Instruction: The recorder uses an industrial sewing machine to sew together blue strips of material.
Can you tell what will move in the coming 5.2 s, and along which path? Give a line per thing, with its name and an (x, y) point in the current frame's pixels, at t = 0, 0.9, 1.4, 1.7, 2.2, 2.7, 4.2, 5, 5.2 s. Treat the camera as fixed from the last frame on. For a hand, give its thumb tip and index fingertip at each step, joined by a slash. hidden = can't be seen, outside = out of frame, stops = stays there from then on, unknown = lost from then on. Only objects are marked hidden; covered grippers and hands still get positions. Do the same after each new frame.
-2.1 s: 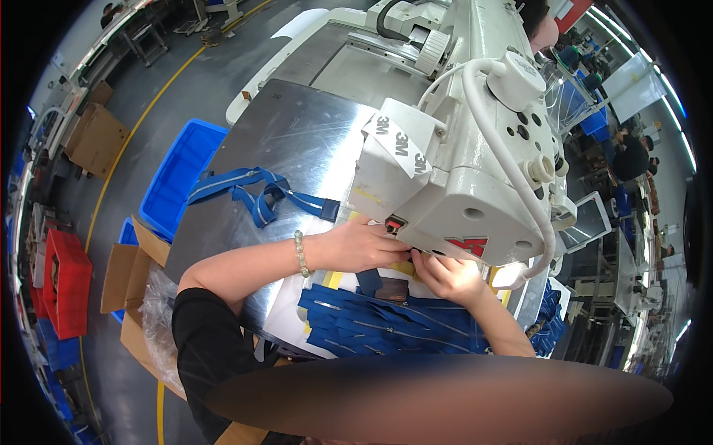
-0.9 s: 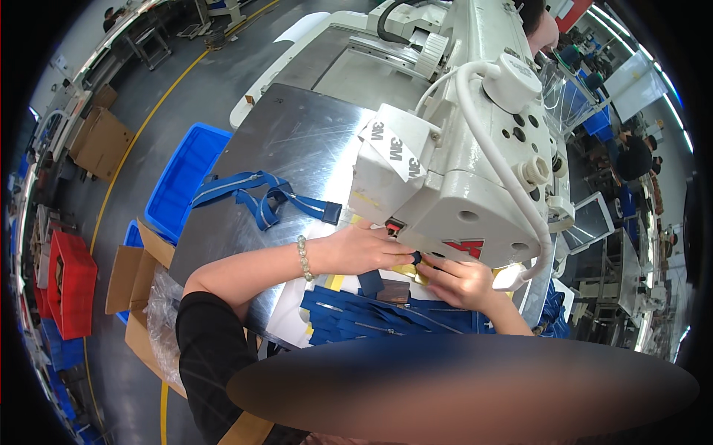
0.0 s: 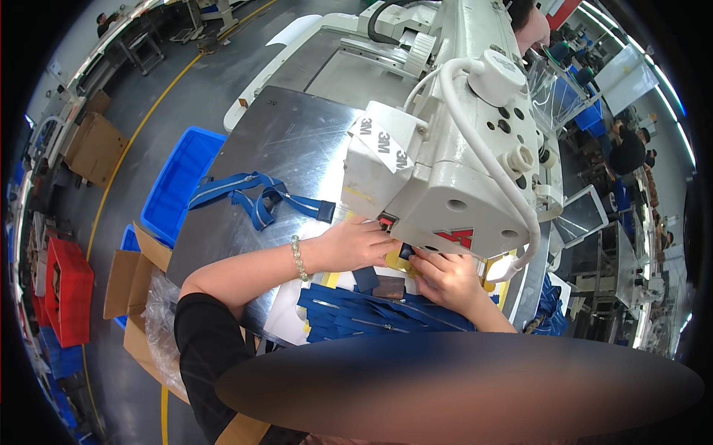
blue zipper strip with end tabs: (257, 198) (257, 198) (257, 198) (257, 198) (257, 198) (257, 198) (240, 213) (235, 218) (235, 218)
left hand: (380, 266)/(397, 244) (379, 263)/(401, 246) (379, 259)/(401, 246) (379, 261)/(403, 245) (380, 258)/(402, 243) (381, 258)/(403, 243) (387, 243)/(374, 230) (393, 247)/(378, 224) (385, 261)/(365, 230)
right hand: (422, 274)/(415, 258) (421, 278)/(414, 261) (428, 277)/(423, 261) (429, 282)/(425, 267) (424, 281)/(426, 267) (425, 275)/(427, 265) (422, 259)/(428, 253) (425, 263)/(432, 254) (424, 277)/(431, 273)

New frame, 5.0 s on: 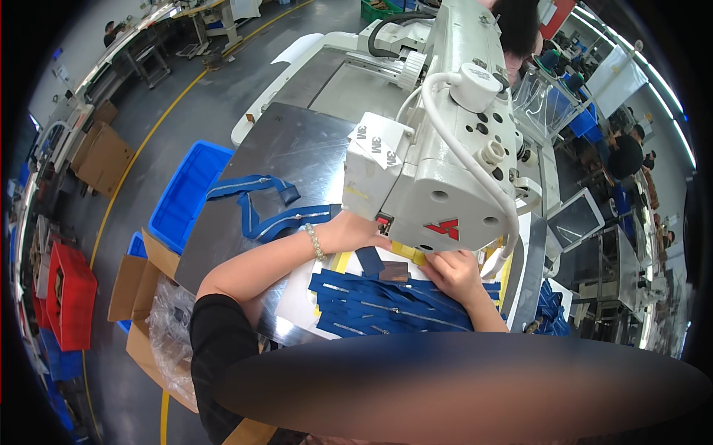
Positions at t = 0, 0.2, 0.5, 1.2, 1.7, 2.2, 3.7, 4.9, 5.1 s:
blue zipper strip with end tabs: (248, 214) (248, 214) (248, 214) (248, 214) (248, 214) (248, 214) (224, 197) (237, 204) (237, 204)
blue zipper strip: hidden (438, 261) (431, 261) (421, 260) (418, 264) (418, 269) (346, 286) (309, 249) (309, 249)
folded dark blue fabric tab: hidden (407, 256) (407, 256) (406, 256) (407, 257) hidden (346, 233) (340, 221) (340, 221)
small dark blue fabric patch: (369, 260) (369, 260) (369, 260) (369, 260) (369, 260) (369, 260) (369, 260) (409, 282) (417, 284)
left hand: (393, 252)/(378, 232) (385, 265)/(366, 237) (381, 268)/(372, 234) (390, 278)/(387, 243) (393, 279)/(390, 246) (391, 276)/(393, 246) (342, 255)/(360, 229) (380, 302)/(389, 301) (387, 296)/(399, 295)
right hand: (424, 267)/(430, 258) (423, 281)/(430, 276) (429, 270)/(436, 251) (430, 269)/(423, 254) (420, 266)/(408, 254) (426, 284)/(418, 270) (393, 337)/(388, 312) (409, 285)/(403, 289) (411, 287)/(410, 291)

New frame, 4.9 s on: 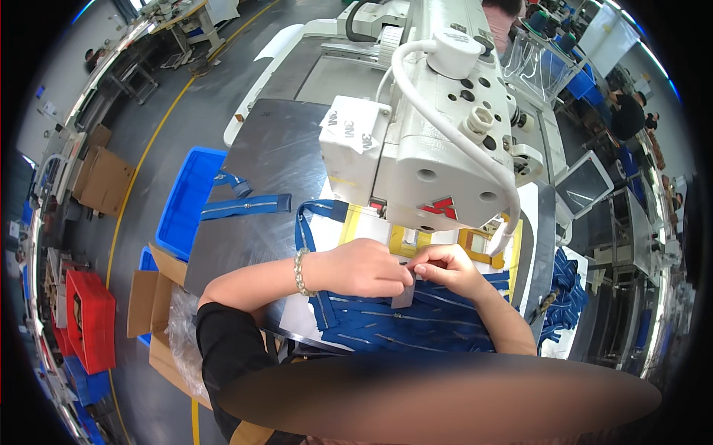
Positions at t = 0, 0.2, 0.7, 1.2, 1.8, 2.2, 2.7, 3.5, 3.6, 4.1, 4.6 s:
small dark blue fabric patch: (405, 270) (410, 273) (412, 249) (408, 253) (409, 251) (408, 253) (407, 252) (406, 248) (406, 248) (407, 263) (408, 259)
left hand: (387, 289)/(396, 287) (393, 282)/(405, 280) (404, 270)/(409, 258) (405, 259)/(396, 254) (406, 256)/(392, 255) (407, 258)/(389, 255) (405, 259)/(387, 258) (404, 254)/(387, 254) (404, 254)/(387, 254) (401, 267)/(383, 263) (403, 267)/(386, 262)
right hand: (415, 269)/(410, 273) (418, 270)/(417, 275) (420, 256)/(418, 255) (408, 274)/(409, 257) (408, 266)/(410, 258) (409, 265)/(410, 262) (411, 262)/(411, 260) (409, 259)/(410, 255) unknown

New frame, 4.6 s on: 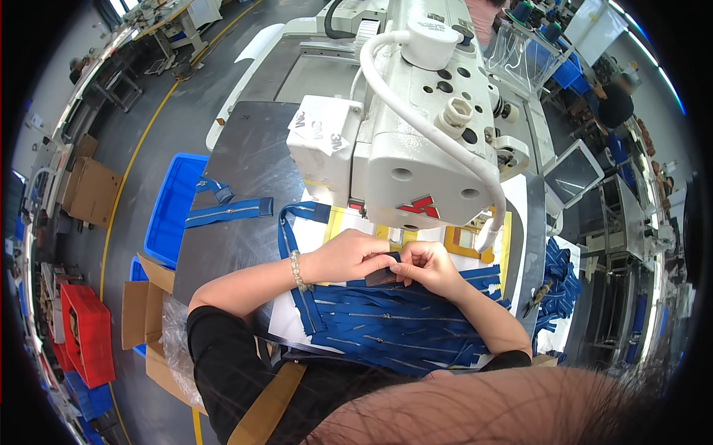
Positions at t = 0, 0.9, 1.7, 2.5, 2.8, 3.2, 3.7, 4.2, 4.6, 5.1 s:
small dark blue fabric patch: (393, 258) (398, 248) (393, 253) (394, 254) (397, 236) stops
left hand: (389, 266)/(372, 262) (393, 260)/(378, 265) (388, 256)/(377, 257) (390, 256)/(375, 256) (380, 252)/(372, 243) (377, 255)/(390, 237) stops
right hand: (391, 269)/(402, 272) (397, 254)/(408, 260) (390, 263)/(400, 268) (394, 257)/(402, 264) (400, 236)/(405, 245) (399, 231)/(404, 243) (396, 234)/(402, 237) (421, 260)/(407, 240) (421, 257)/(405, 241) (428, 250)/(419, 237)

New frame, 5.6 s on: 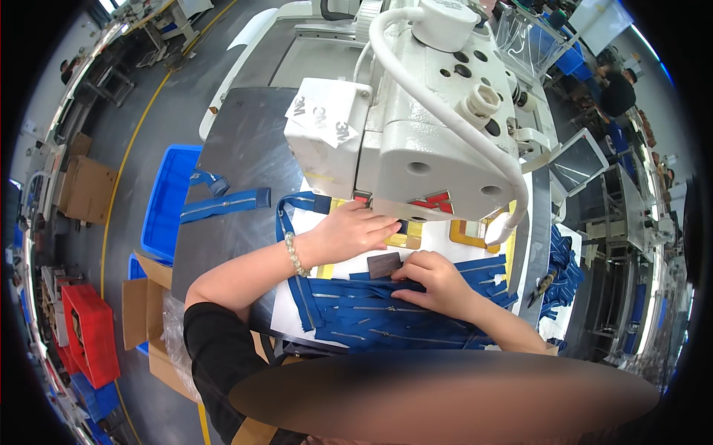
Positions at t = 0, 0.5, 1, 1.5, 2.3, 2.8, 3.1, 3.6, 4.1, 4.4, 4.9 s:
blue zipper strip: (414, 286) (435, 233) (436, 229) (435, 228) (437, 231) (435, 230) (440, 229) (435, 229) (427, 229) stops
right hand: (399, 296)/(400, 279) (456, 252)/(439, 239) (449, 247)/(446, 220) (443, 236)/(438, 222) (449, 219)/(453, 218) (434, 215)/(440, 200) (431, 185)/(434, 169) (434, 208)/(436, 191) (428, 253)/(424, 227) (433, 248)/(429, 231) (438, 243)/(431, 234)

